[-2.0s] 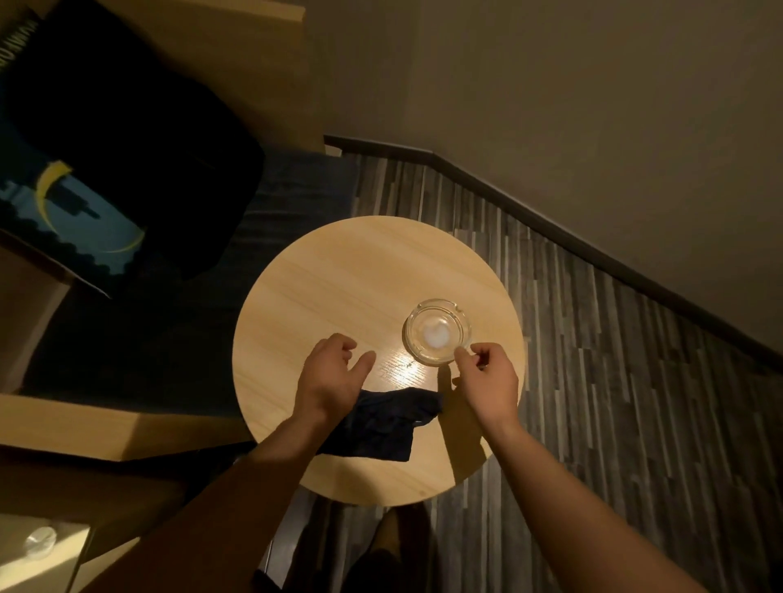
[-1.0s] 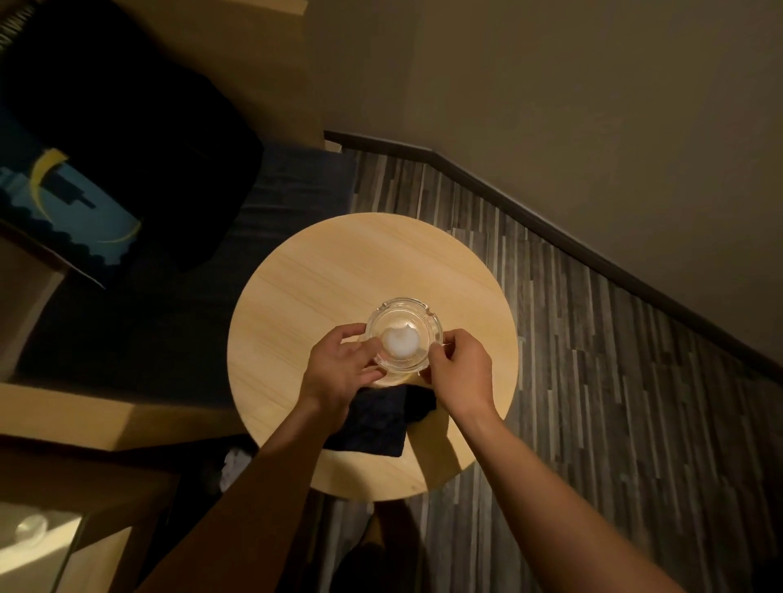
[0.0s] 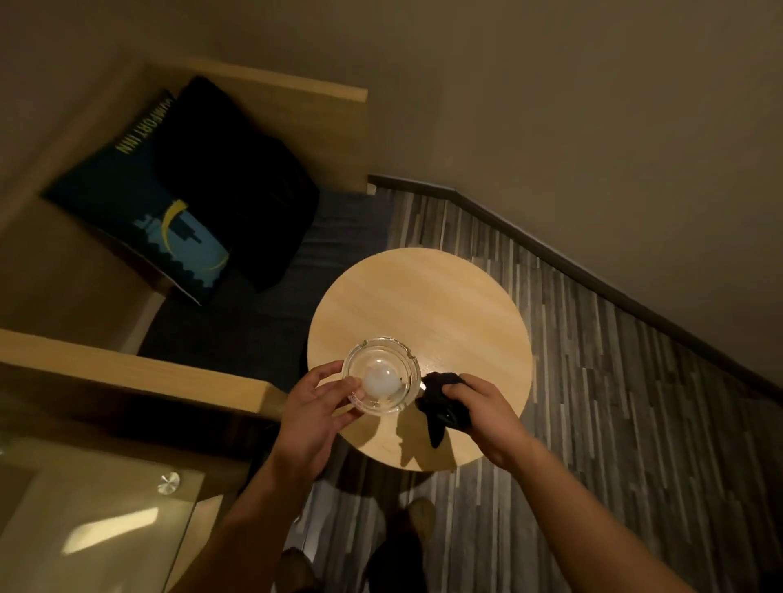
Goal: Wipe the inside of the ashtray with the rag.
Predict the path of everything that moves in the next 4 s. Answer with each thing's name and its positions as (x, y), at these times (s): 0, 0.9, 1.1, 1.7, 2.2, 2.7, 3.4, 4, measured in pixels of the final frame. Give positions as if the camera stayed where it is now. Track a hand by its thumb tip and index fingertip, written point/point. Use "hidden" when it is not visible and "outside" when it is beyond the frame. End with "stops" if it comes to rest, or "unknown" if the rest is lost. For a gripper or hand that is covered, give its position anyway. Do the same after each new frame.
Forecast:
clear glass ashtray: (380, 375) (385, 317) (376, 297) (375, 295) (371, 352) (394, 364) (409, 392) (413, 374)
dark cloth rag: (443, 405) (500, 312) (458, 290) (455, 350) (453, 370) (504, 413) (529, 469) (544, 501)
left hand: (359, 384)/(349, 366) (306, 282)/(329, 314) (299, 276)/(339, 280) (301, 291)/(313, 268) (304, 236)/(369, 280) (323, 249)/(373, 293) (349, 265)/(405, 319) (348, 295)/(397, 326)
right hand: (447, 390)/(436, 392) (417, 211)/(396, 176) (427, 172)/(404, 187) (481, 254)/(464, 237) (447, 234)/(415, 233) (468, 269)/(439, 248) (486, 281)/(448, 272) (523, 313)/(490, 300)

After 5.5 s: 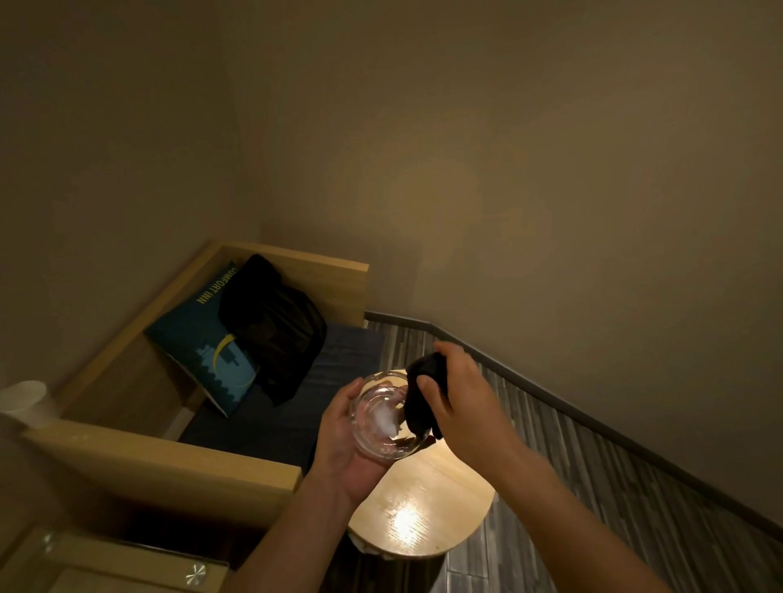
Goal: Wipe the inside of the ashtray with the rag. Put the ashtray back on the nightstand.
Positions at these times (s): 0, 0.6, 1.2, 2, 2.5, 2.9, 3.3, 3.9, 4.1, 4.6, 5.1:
clear glass ashtray: (390, 416) (388, 422) (388, 415) (390, 415) (390, 416) (387, 414) (389, 414) (405, 430) (402, 421) (382, 435) (359, 485)
dark cloth rag: (425, 395) (390, 407) (399, 418) (390, 414) (394, 418) (385, 412) (383, 414) (405, 437) (419, 425) (447, 423) (406, 475)
left hand: (368, 381)/(404, 382) (370, 381)/(401, 380) (376, 376)/(404, 382) (375, 373)/(401, 379) (376, 375)/(404, 380) (374, 372)/(403, 377) (370, 372)/(398, 380) (387, 392)/(419, 400) (383, 386)/(421, 392) (360, 406)/(388, 407) (339, 461)/(366, 459)
right hand: (422, 373)/(431, 343) (384, 418)/(371, 380) (385, 404)/(388, 373) (378, 396)/(385, 370) (389, 418)/(370, 390) (381, 400)/(385, 375) (374, 454)/(368, 387) (394, 438)/(384, 426) (411, 405)/(394, 405) (462, 407)/(436, 401) (408, 481)/(405, 463)

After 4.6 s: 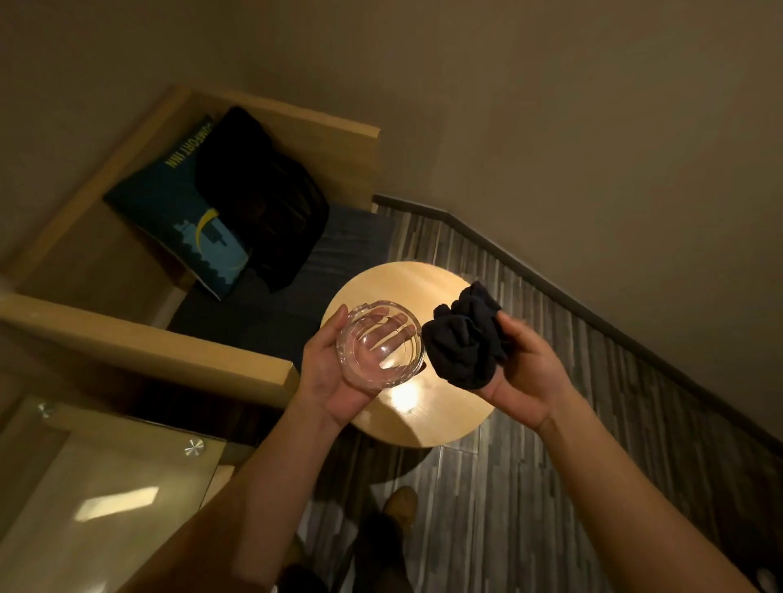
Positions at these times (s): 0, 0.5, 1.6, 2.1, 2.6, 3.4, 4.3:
clear glass ashtray: (380, 345) (354, 388) (164, 430) outside outside outside outside
dark cloth rag: (466, 337) (407, 377) (330, 456) (330, 456) hidden hidden hidden
left hand: (352, 308)/(390, 310) (331, 362)/(363, 361) (99, 418)/(165, 398) outside outside outside outside
right hand: (488, 318)/(454, 307) (409, 383)/(408, 364) (213, 423)/(196, 438) outside outside outside outside

